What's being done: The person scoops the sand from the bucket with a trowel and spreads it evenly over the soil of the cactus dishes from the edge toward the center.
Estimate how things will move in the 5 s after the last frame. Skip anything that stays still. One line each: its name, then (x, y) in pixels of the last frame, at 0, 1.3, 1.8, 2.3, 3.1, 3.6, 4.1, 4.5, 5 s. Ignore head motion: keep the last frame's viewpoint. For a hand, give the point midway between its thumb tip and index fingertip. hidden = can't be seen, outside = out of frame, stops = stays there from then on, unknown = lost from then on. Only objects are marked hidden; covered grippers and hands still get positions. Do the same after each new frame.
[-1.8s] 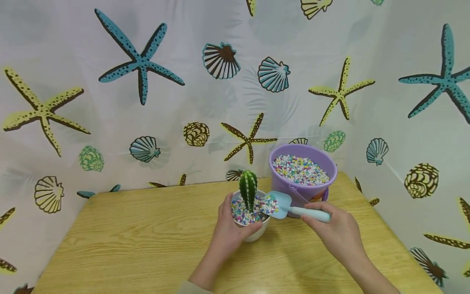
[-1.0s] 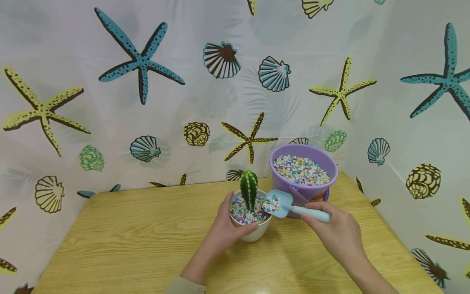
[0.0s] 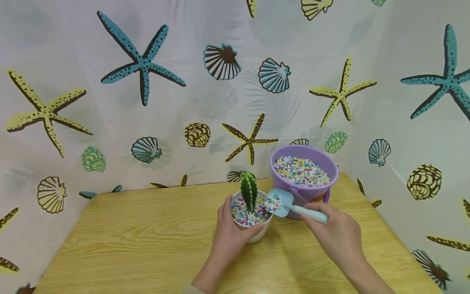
right hand: (285, 206) (283, 205) (282, 205) (282, 205) (279, 206) (278, 205) (276, 206) (274, 206) (280, 204)

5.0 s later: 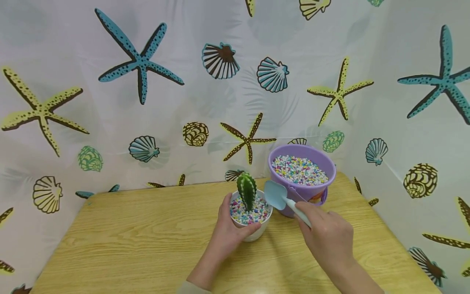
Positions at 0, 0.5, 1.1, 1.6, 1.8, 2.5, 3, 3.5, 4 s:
light blue plastic trowel: (286, 201) (295, 192) (315, 174) (322, 170) (324, 171) (326, 175) (325, 175) (322, 175) (312, 176)
right hand: (279, 203) (289, 197) (307, 177) (314, 169) (313, 169) (314, 171) (311, 170) (308, 171) (300, 172)

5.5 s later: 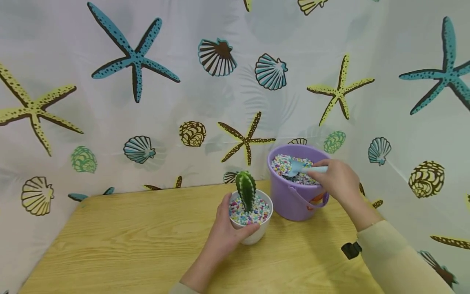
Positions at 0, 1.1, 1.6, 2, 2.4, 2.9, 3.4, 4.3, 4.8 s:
light blue plastic trowel: (303, 169) (304, 168) (306, 168) (310, 168) (312, 167) (315, 168) (316, 171) (306, 182) (300, 192)
right hand: (290, 168) (291, 166) (294, 166) (297, 167) (301, 166) (304, 168) (306, 171) (302, 180) (295, 189)

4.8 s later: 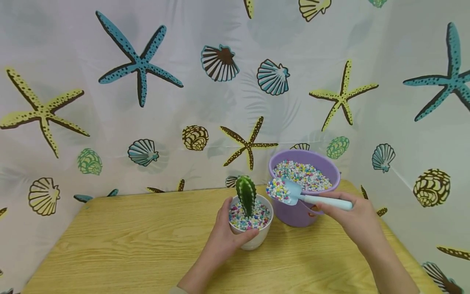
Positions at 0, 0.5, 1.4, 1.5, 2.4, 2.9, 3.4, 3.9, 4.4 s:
light blue plastic trowel: (301, 197) (296, 202) (282, 210) (281, 210) (278, 208) (279, 206) (280, 206) stops
white pot with cactus: (250, 219) (250, 219) (241, 220) (241, 220) (240, 218) stops
right hand: (296, 194) (293, 199) (279, 204) stops

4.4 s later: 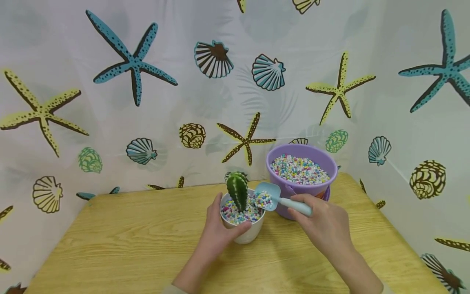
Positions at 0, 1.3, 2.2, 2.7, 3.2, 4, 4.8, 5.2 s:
light blue plastic trowel: (279, 200) (279, 201) (277, 200) (276, 200) (276, 199) (285, 192) (317, 169) (328, 166)
left hand: (223, 200) (225, 202) (226, 202) (227, 202) (228, 204) (231, 204) stops
right hand: (273, 200) (272, 202) (269, 201) (268, 202) (269, 202) (279, 195) (309, 172) (316, 166)

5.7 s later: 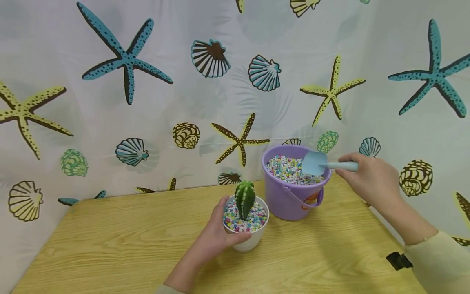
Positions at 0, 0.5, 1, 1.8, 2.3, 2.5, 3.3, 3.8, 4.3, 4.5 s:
light blue plastic trowel: (328, 165) (327, 163) (326, 165) (313, 169) (313, 169) (311, 169) (305, 166) stops
right hand: (315, 165) (314, 163) (311, 164) (298, 168) (298, 167) (297, 167) (292, 165) (294, 166) (297, 165) (299, 166)

